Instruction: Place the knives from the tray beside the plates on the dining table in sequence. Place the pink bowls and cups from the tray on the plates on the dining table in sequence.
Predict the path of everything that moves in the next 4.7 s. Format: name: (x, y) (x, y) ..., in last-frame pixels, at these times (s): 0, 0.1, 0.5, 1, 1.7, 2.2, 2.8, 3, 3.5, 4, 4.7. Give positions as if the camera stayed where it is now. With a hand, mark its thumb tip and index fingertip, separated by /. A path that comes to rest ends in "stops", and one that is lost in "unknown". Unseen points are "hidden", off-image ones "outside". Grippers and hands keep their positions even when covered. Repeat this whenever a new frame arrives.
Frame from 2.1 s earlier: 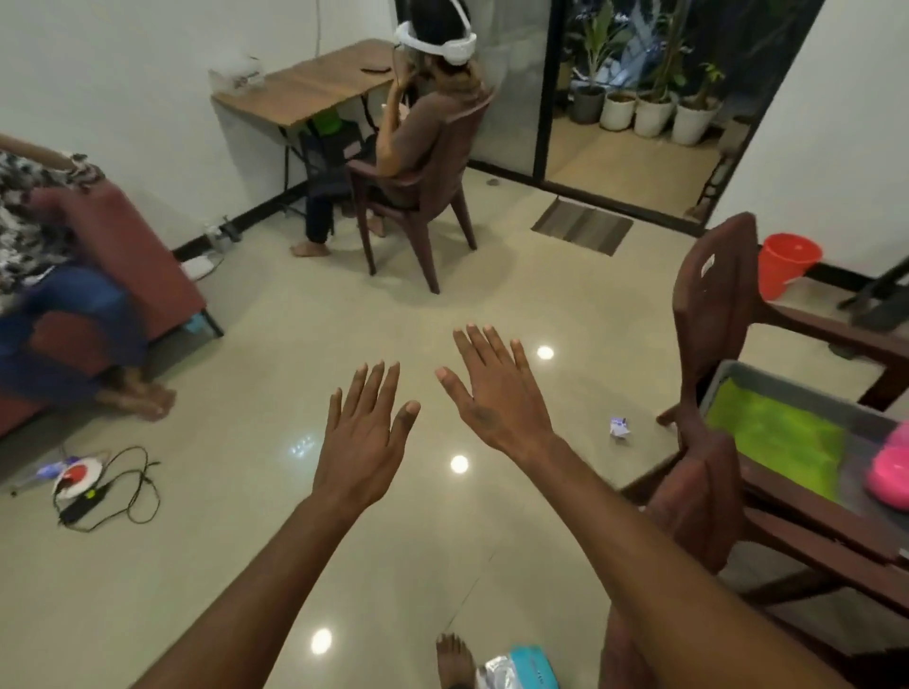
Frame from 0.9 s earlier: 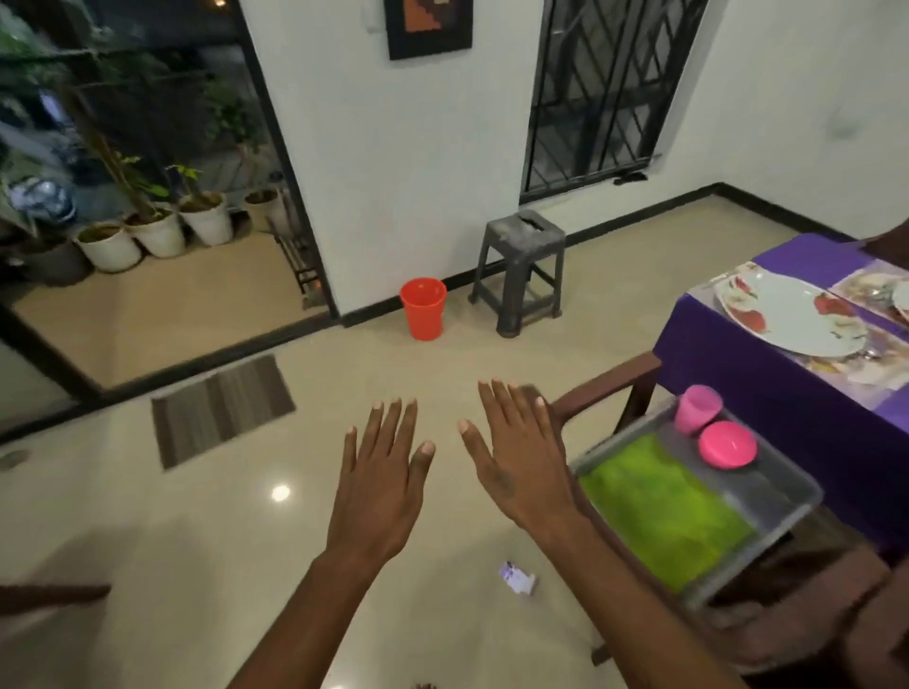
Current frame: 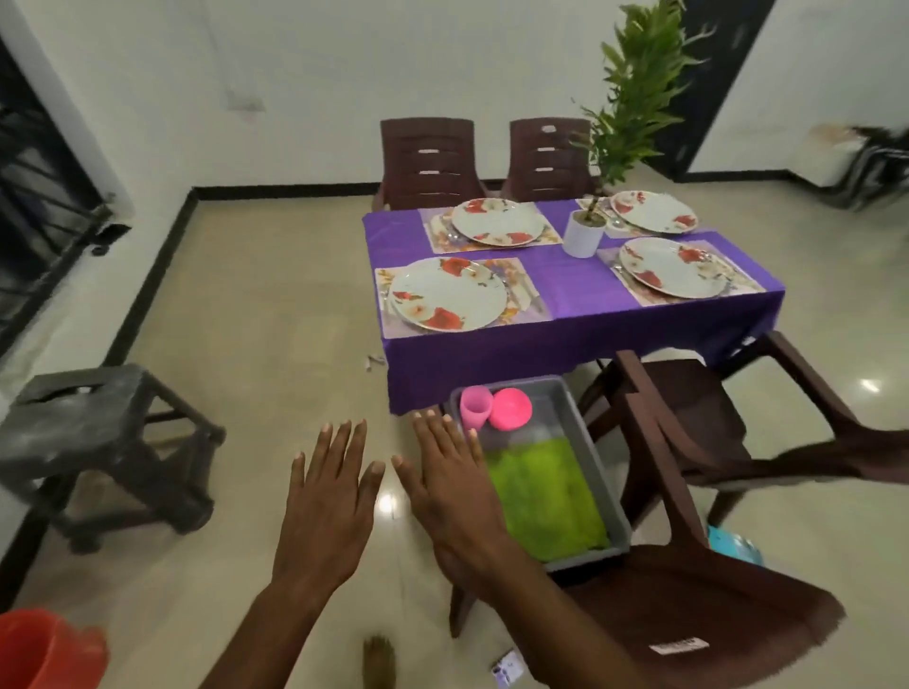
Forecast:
pink plastic bowl: (510, 409) (510, 409) (510, 409) (510, 409) (510, 409) (510, 409) (512, 410) (512, 408) (513, 407) (537, 392) (514, 294)
left hand: (378, 464)/(358, 417) (379, 445)/(364, 401) (411, 346)/(411, 325) (472, 344)/(482, 347) (473, 394)/(478, 384) (464, 398)/(477, 398) (494, 378)/(496, 386) (505, 385)/(504, 394) (504, 388)/(505, 396) (535, 364)/(534, 370) (496, 272)/(503, 293)
right hand: (399, 449)/(417, 408) (401, 430)/(419, 396) (429, 364)/(450, 351) (475, 382)/(496, 387) (476, 414)/(479, 427) (475, 413)/(473, 423) (509, 418)/(509, 429) (503, 418)/(509, 429) (501, 425)/(514, 429) (527, 408)/(535, 412) (529, 311)/(523, 310)

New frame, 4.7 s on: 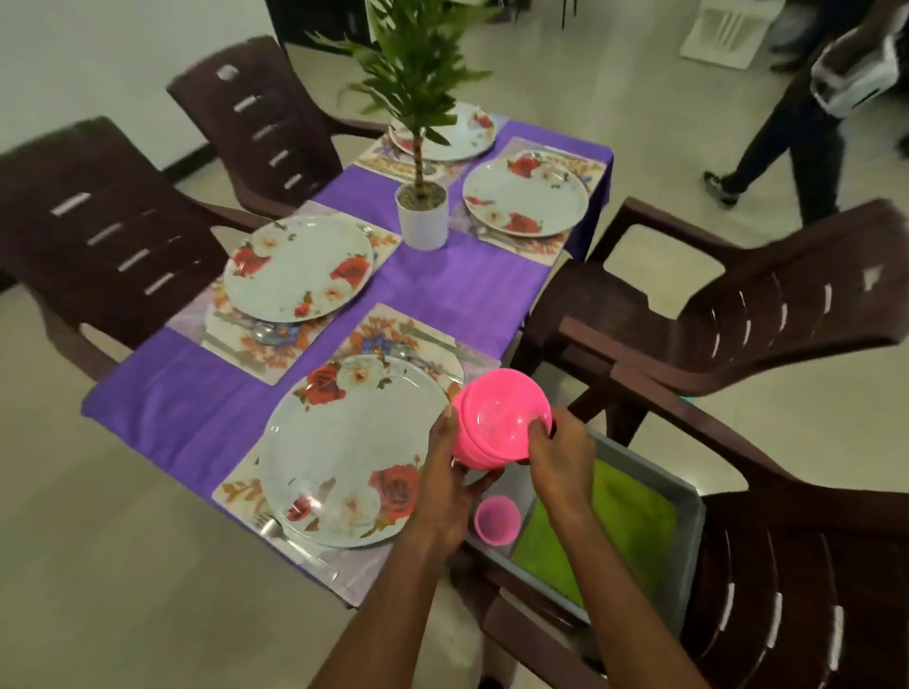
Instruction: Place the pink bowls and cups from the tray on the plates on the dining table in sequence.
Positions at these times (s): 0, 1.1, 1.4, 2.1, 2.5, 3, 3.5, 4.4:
pink plastic bowl: (504, 415) (347, 376) stops
pink plastic bowl: hidden (196, 400) (182, 407) (141, 362) (172, 308) (297, 284) stops
pink plastic bowl: hidden hidden hidden hidden (88, 341) (29, 291) (2, 276) outside
left hand: (461, 410)/(469, 409) (150, 400)/(180, 394) (142, 402)/(171, 399) (43, 331)/(138, 351) (45, 322)/(96, 325) outside/(40, 289) outside/(8, 267) outside
right hand: (537, 420)/(527, 423) (355, 397)/(370, 391) (358, 385)/(381, 392) (160, 362)/(164, 343) (173, 321)/(178, 309) (283, 299)/(297, 307) (122, 247)/(126, 255) outside

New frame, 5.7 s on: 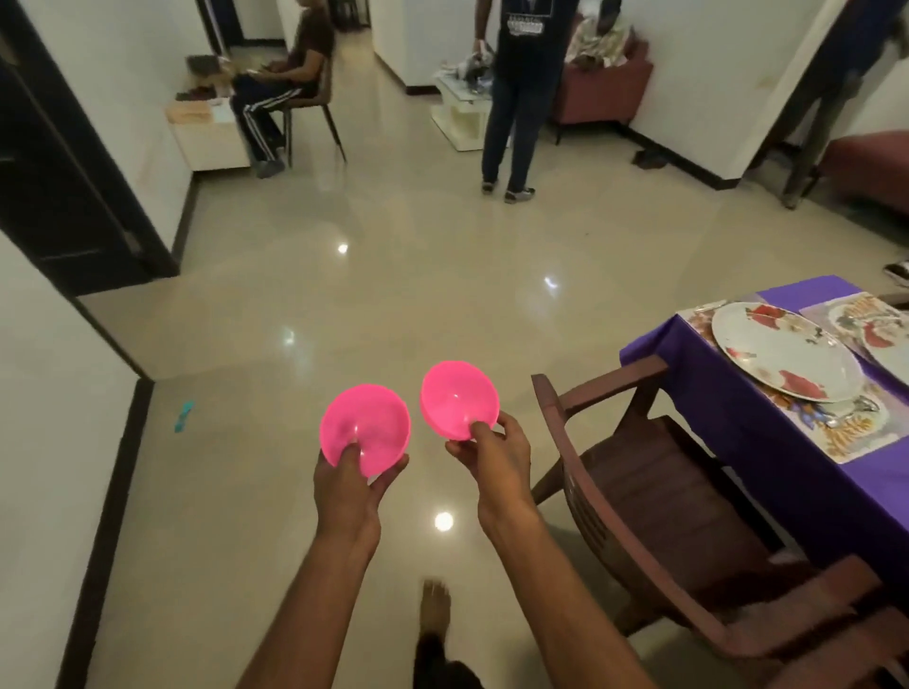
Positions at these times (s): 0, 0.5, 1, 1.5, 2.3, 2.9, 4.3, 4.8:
pink plastic bowl: (460, 399) (536, 234) (649, 239) (772, 317) (828, 369) (839, 357) stops
pink plastic bowl: (365, 429) (469, 225) (603, 192) (712, 207) (841, 265) (878, 315) (895, 344) (895, 344)
left hand: (365, 434)/(354, 417) (458, 210)/(460, 217) (596, 171)/(605, 185) (706, 180)/(713, 196) (852, 221)/(850, 244) (897, 251)/(897, 267) outside outside
right hand: (472, 417)/(483, 398) (537, 244)/(538, 241) (636, 234)/(643, 237) (749, 298)/(748, 311) (822, 345)/(798, 365) (868, 282)/(876, 290) outside outside

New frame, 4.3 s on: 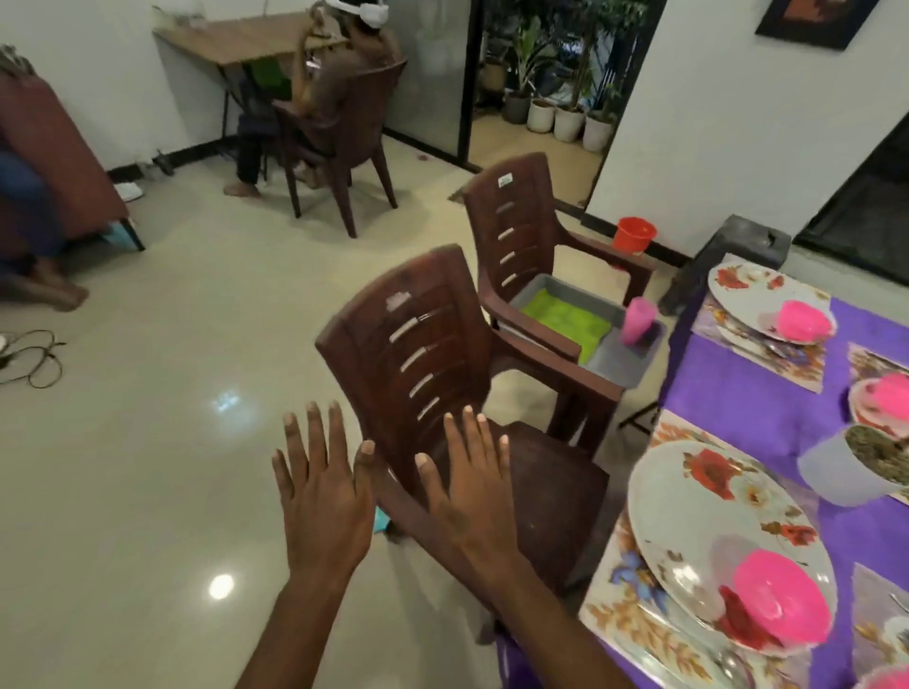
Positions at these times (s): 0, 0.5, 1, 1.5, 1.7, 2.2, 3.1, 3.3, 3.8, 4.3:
left hand: (364, 447)/(330, 406) (194, 286)/(180, 258) (257, 133)/(255, 120) (378, 97)/(384, 88) (422, 84)/(431, 77) (540, 83)/(551, 78) (666, 127)/(687, 144) (686, 146)/(708, 164) (716, 216)/(731, 232) (737, 217)/(751, 225)
right hand: (425, 452)/(451, 409) (254, 274)/(287, 249) (294, 148)/(320, 135) (393, 102)/(417, 98) (435, 86)/(459, 84) (552, 87)/(574, 91) (665, 141)/(670, 159) (671, 171)/(674, 181) (639, 292)/(630, 298) (637, 277)/(632, 289)

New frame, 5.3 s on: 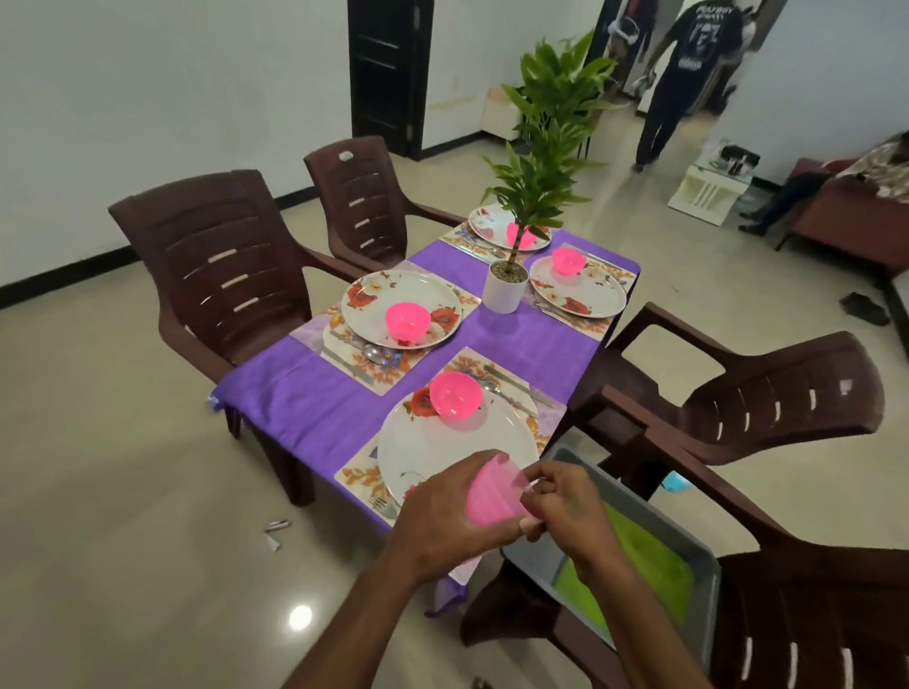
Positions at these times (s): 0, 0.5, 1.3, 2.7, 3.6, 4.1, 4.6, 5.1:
translucent pink cup: (500, 492) (500, 373) (475, 353) stops
translucent pink cup: hidden (389, 475) (330, 386) (387, 342) (388, 350) stops
translucent pink cup: hidden hidden hidden (205, 319) (74, 261) outside (45, 99) (171, 82)
translucent pink cup: hidden hidden hidden hidden hidden hidden (2, 109) (147, 100)
left hand: (532, 523)/(501, 448) (417, 463)/(396, 426) (346, 354)/(342, 350) (217, 287)/(236, 287) (69, 223)/(97, 222) outside (31, 79)/(55, 97) (166, 75)/(185, 88)
right hand: (523, 497)/(514, 493) (534, 375)/(530, 372) (488, 344)/(486, 352) (401, 339)/(404, 340) (105, 247)/(105, 255) (7, 205)/outside (78, 102)/(72, 100) (178, 64)/(190, 81)

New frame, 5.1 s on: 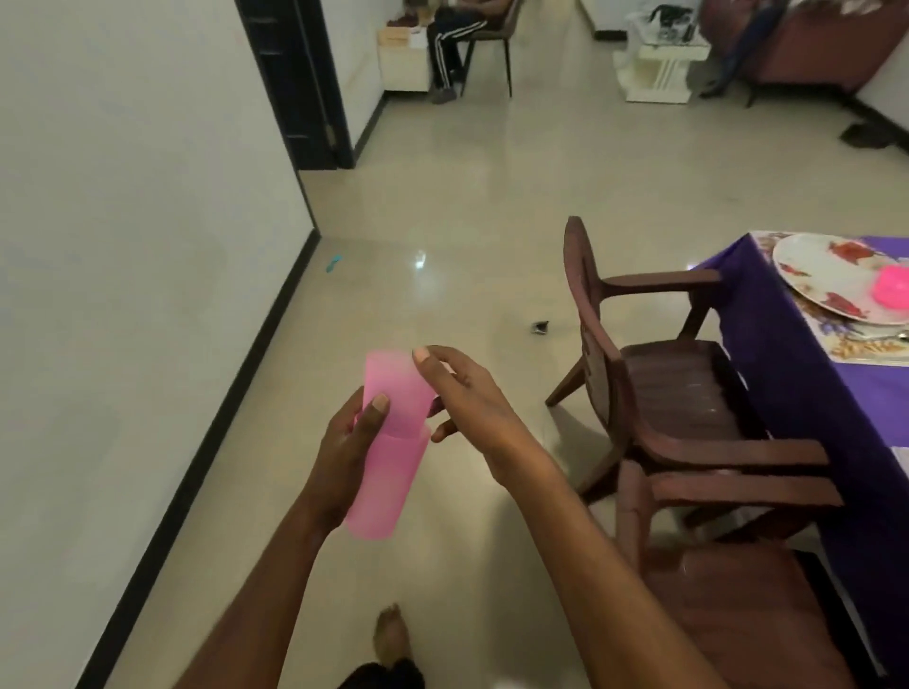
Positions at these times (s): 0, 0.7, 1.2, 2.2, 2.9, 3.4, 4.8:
translucent pink cup: (398, 396) (425, 173) (545, 77) (826, 65) outside outside outside
translucent pink cup: (384, 486) (403, 220) (511, 114) (764, 93) outside outside outside
left hand: (390, 393)/(408, 378) (420, 149)/(439, 166) (533, 75)/(548, 93) (812, 70)/(820, 88) outside outside outside
right hand: (417, 351)/(414, 356) (422, 135)/(449, 139) (546, 54)/(573, 68) (838, 41)/(863, 64) outside outside outside

